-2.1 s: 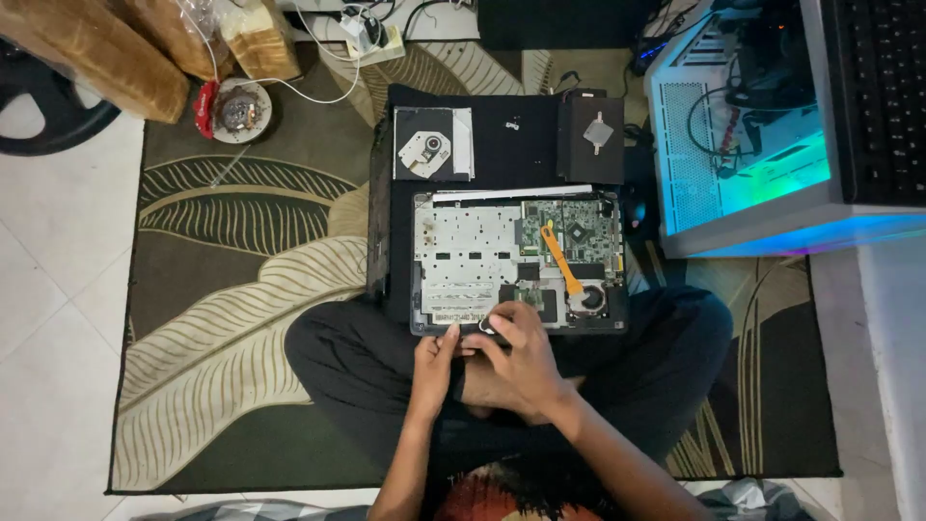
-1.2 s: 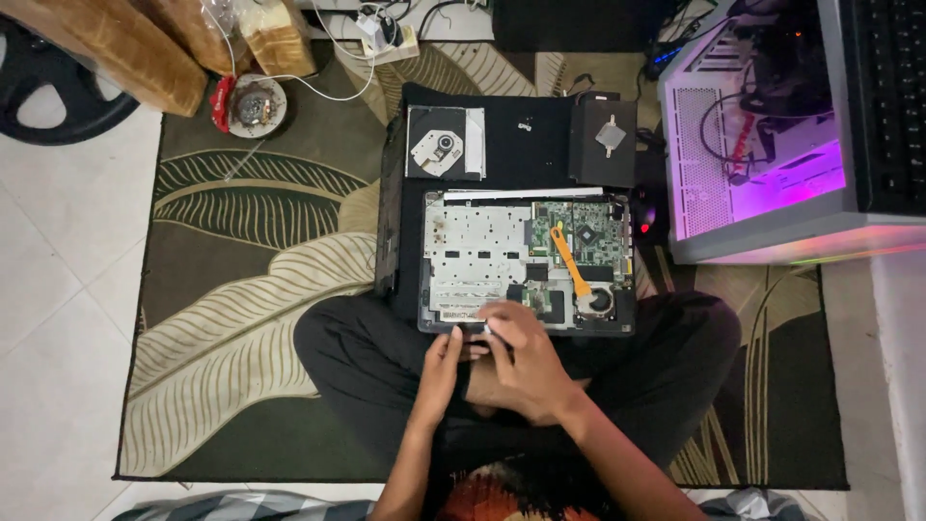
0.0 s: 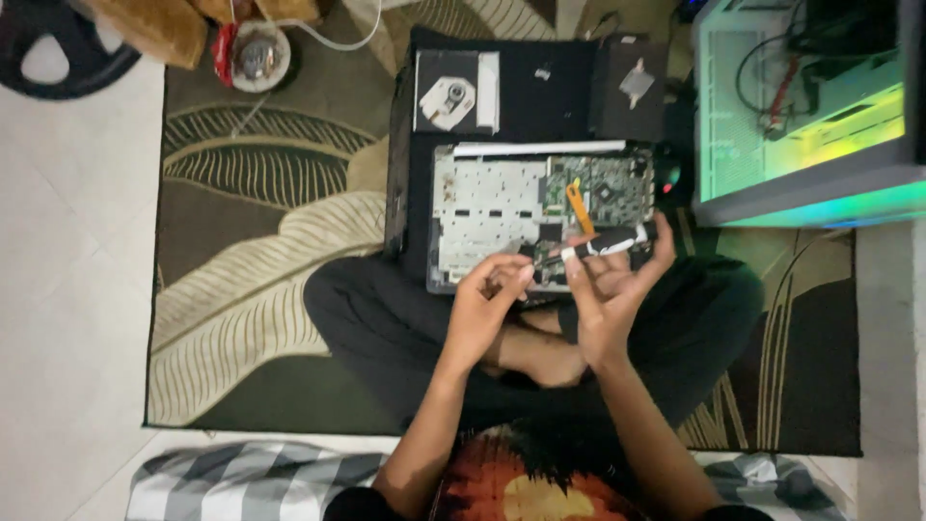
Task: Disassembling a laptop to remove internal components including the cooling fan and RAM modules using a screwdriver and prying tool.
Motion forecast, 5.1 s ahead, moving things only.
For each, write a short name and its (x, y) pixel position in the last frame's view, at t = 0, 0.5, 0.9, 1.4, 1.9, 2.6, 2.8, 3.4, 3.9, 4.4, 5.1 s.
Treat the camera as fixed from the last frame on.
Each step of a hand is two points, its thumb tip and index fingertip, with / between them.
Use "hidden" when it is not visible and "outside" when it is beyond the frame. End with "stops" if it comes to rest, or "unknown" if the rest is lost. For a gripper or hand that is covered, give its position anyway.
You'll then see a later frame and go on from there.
black and white screwdriver: (600, 245) (726, 256) (713, 262) (701, 266) (621, 200) (546, 215) stops
orange-handled brush: (580, 211) (580, 211) (580, 211) (580, 211) (580, 211) (574, 205) (570, 209) (695, 212) (775, 252) (750, 261) (650, 250)
black laptop speaker assembly with wire: (435, 243) (435, 243) (435, 243) (435, 243) (435, 243) (425, 239) (425, 239) (426, 256) (463, 262) (339, 311) (335, 282)
left hand: (528, 276)/(529, 263) (569, 168)/(553, 175) (553, 113)/(550, 111) (553, 110)/(551, 100) (460, 257)/(442, 244) (438, 247)/(425, 236) (433, 246)/(422, 236) (440, 265)/(438, 262) (474, 278)/(491, 286) (364, 320)/(385, 317) (339, 299)/(371, 297)
right hand: (573, 260)/(671, 218) (670, 273)/(760, 260) (682, 282)/(712, 263) (681, 282)/(702, 263) (571, 246)/(601, 263) (556, 218)/(578, 192) (562, 222)/(579, 210) (713, 209)/(720, 202) (772, 251)/(778, 234) (756, 259)/(747, 249) (633, 260)/(617, 259)

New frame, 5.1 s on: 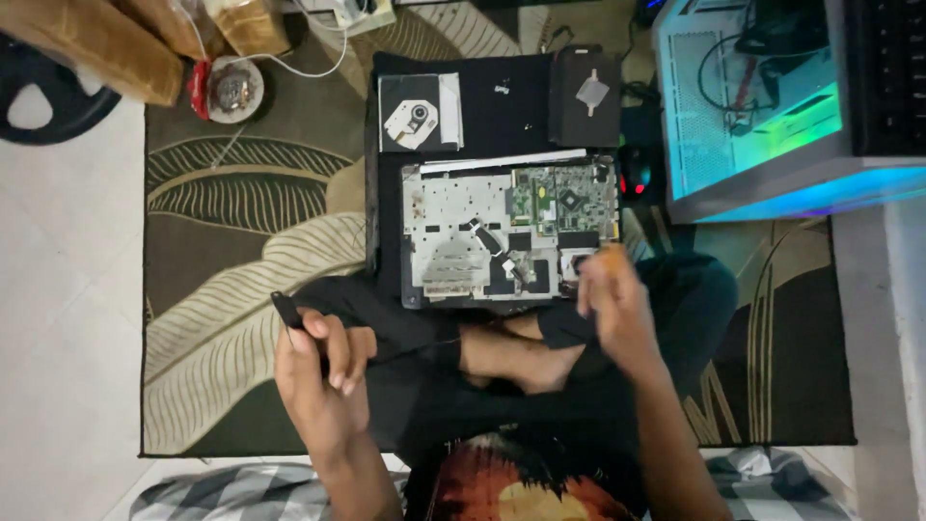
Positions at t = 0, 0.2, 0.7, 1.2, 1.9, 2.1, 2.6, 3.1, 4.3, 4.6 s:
orange-handled brush: (611, 260) (515, 301) (537, 279) (580, 276) (596, 294) (606, 270) (595, 269) (546, 287) (543, 298) (570, 280)
black laptop speaker assembly with wire: (292, 316) (264, 327) (282, 318) (362, 307) (459, 258) (487, 266) (467, 263) (498, 282) (487, 270) (479, 277)
left hand: (292, 332)/(323, 328) (266, 344)/(292, 341) (280, 333)/(305, 327) (369, 304)/(386, 306) (473, 258)/(480, 249) (499, 271)/(510, 269) (474, 270)/(497, 267) (483, 272)/(486, 257) (487, 279)/(509, 259) (475, 283)/(499, 263)
right hand: (595, 271)/(581, 270) (513, 312)/(503, 262) (542, 286)/(531, 279) (562, 284)/(559, 282) (567, 286)/(562, 283) (587, 257)/(577, 262) (581, 261)/(566, 268) (521, 278)/(518, 273) (533, 288)/(522, 300) (561, 271)/(556, 283)

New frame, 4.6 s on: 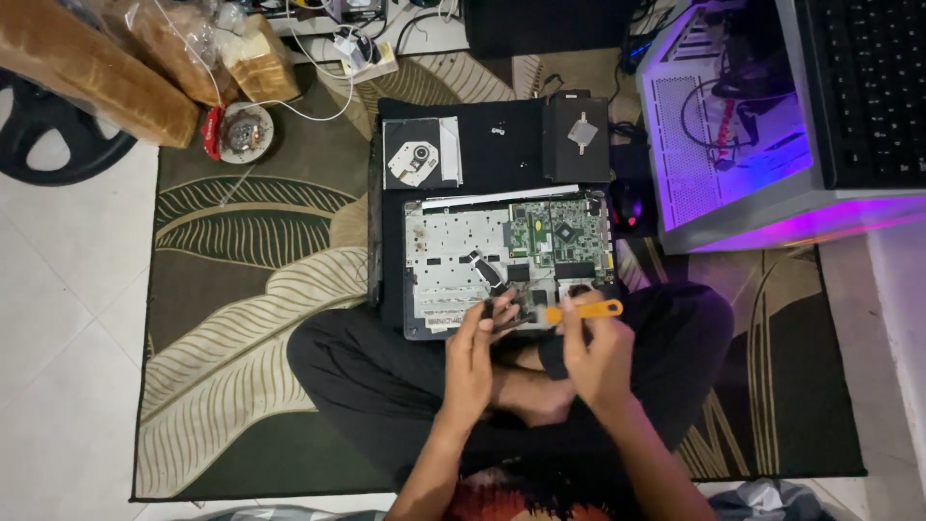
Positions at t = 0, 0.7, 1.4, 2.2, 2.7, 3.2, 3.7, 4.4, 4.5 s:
orange-handled brush: (576, 311) (598, 319) (635, 307) (610, 323) (595, 328) (563, 336) (586, 349) (758, 203) (790, 158)
black laptop speaker assembly with wire: (488, 310) (518, 339) (501, 332) (506, 322) (513, 322) (510, 328) (506, 325) (689, 186) (718, 135)
left hand: (484, 315)/(506, 295) (505, 348)/(520, 344) (507, 340)/(518, 314) (509, 340)/(523, 316) (517, 339)/(529, 314) (504, 345)/(515, 314) (502, 339)/(522, 318) (440, 271)/(452, 268) (440, 265)/(449, 262)
right hand: (566, 303)/(561, 315) (582, 317)/(567, 321) (618, 307)/(597, 290) (601, 315)/(595, 316) (587, 325)/(583, 315) (553, 339)/(544, 336) (578, 341)/(567, 356) (671, 208)/(715, 224) (689, 153)/(742, 178)

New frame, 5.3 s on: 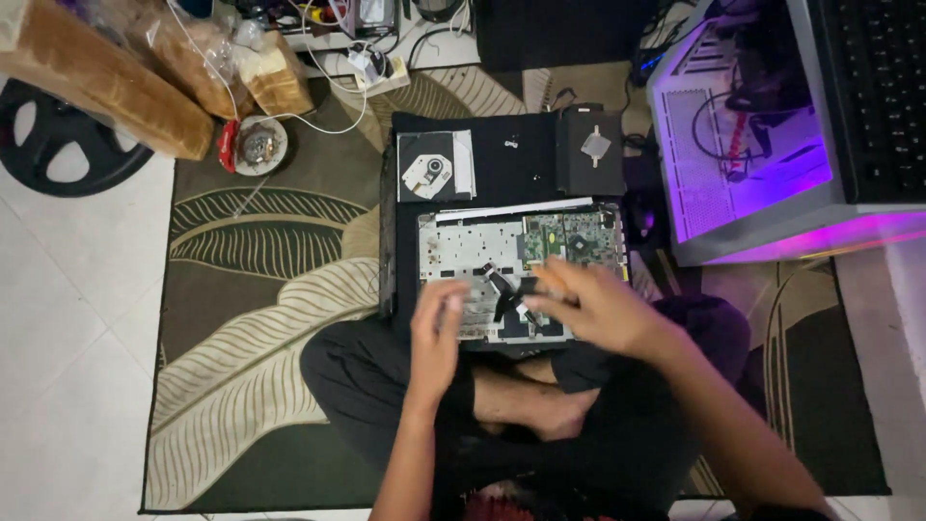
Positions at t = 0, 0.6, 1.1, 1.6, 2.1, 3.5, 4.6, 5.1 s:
orange-handled brush: (541, 269) (632, 331) (623, 338) (615, 345) (601, 372) (553, 412) hidden (571, 400)
black laptop speaker assembly with wire: (509, 300) (472, 318) (438, 290) (468, 308) (566, 377) (507, 374) (532, 378) (537, 387)
left hand: (462, 303)/(472, 291) (460, 320)/(477, 318) (420, 318)/(435, 307) (458, 332)/(473, 325) (539, 391)/(549, 380) (498, 355)/(507, 351) (505, 390)/(509, 385) (527, 395)/(524, 391)
right hand: (536, 301)/(561, 296) (596, 343)/(621, 341) (626, 315)/(609, 302) (570, 342)/(559, 330) (596, 360)/(578, 342) (542, 413)/(526, 391) (549, 379)/(545, 378) (551, 382)/(545, 370)

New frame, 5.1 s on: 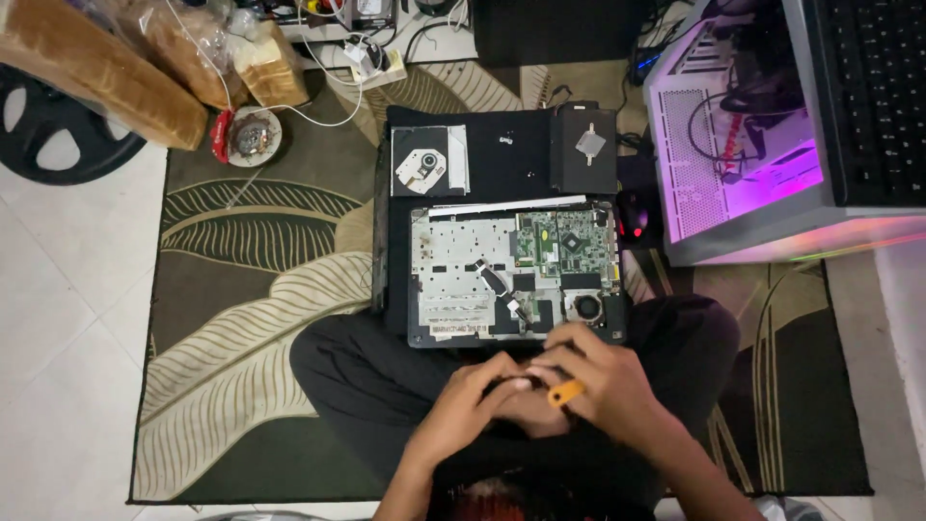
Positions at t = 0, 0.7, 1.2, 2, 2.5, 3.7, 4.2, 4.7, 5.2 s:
black and white screwdriver: (493, 282) (493, 282) (493, 282) (493, 282) (493, 282) (662, 283) (647, 279) stops
orange-handled brush: (564, 392) (568, 379) (623, 275) (431, 166) (525, 258) (521, 275) stops
black laptop speaker assembly with wire: (531, 379) (536, 415) (558, 267) (414, 160) (417, 171) stops
left hand: (520, 387)/(518, 384) (519, 425)/(517, 413) (452, 284)/(459, 272) (461, 279)/(461, 268) (471, 280)/(478, 262) (468, 271)/(474, 270) stops
right hand: (544, 375)/(539, 363) (549, 420)/(543, 409) (563, 293)/(567, 280) (422, 174)/(430, 159) (523, 271)/(528, 238) (641, 296)/(698, 274) (634, 289)/(673, 267) (634, 290)/(678, 270) (627, 290)/(666, 270)

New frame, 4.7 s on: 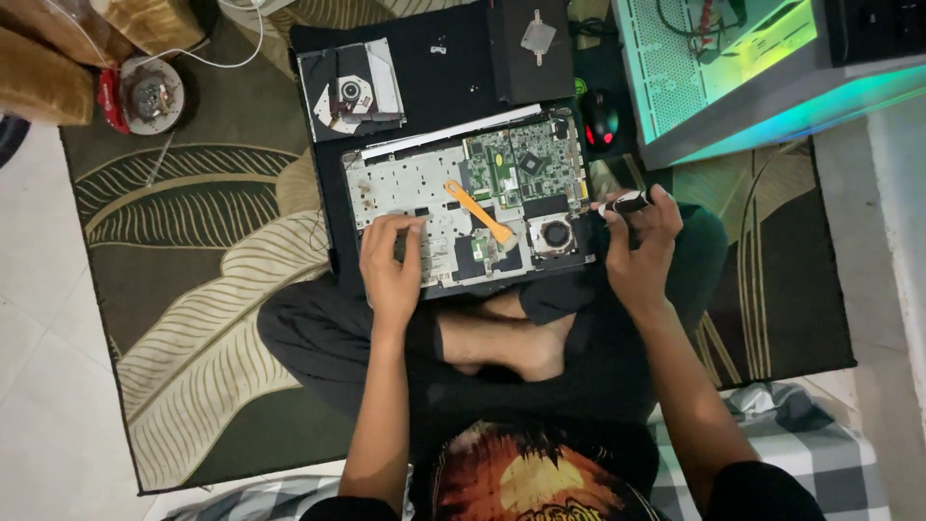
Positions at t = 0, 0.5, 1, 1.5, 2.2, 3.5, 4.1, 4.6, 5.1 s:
black and white screwdriver: (624, 204) (615, 205) (610, 214) (616, 212) (614, 214) (613, 206) (623, 201) (625, 200) (659, 199)
left hand: (410, 223)/(423, 224) (414, 223)/(424, 226) (411, 224)/(423, 227) (409, 223)/(424, 223) (407, 223)/(421, 227) (406, 221)/(420, 225) (415, 223)/(426, 226) (423, 224)/(427, 215) (457, 232)/(463, 219)
right hand: (608, 213)/(656, 185) (601, 213)/(643, 187) (589, 216)/(632, 203) (592, 214)/(638, 198) (592, 217)/(642, 206) (588, 216)/(644, 184) (597, 213)/(650, 183) (593, 216)/(654, 183) (630, 210)/(709, 188)

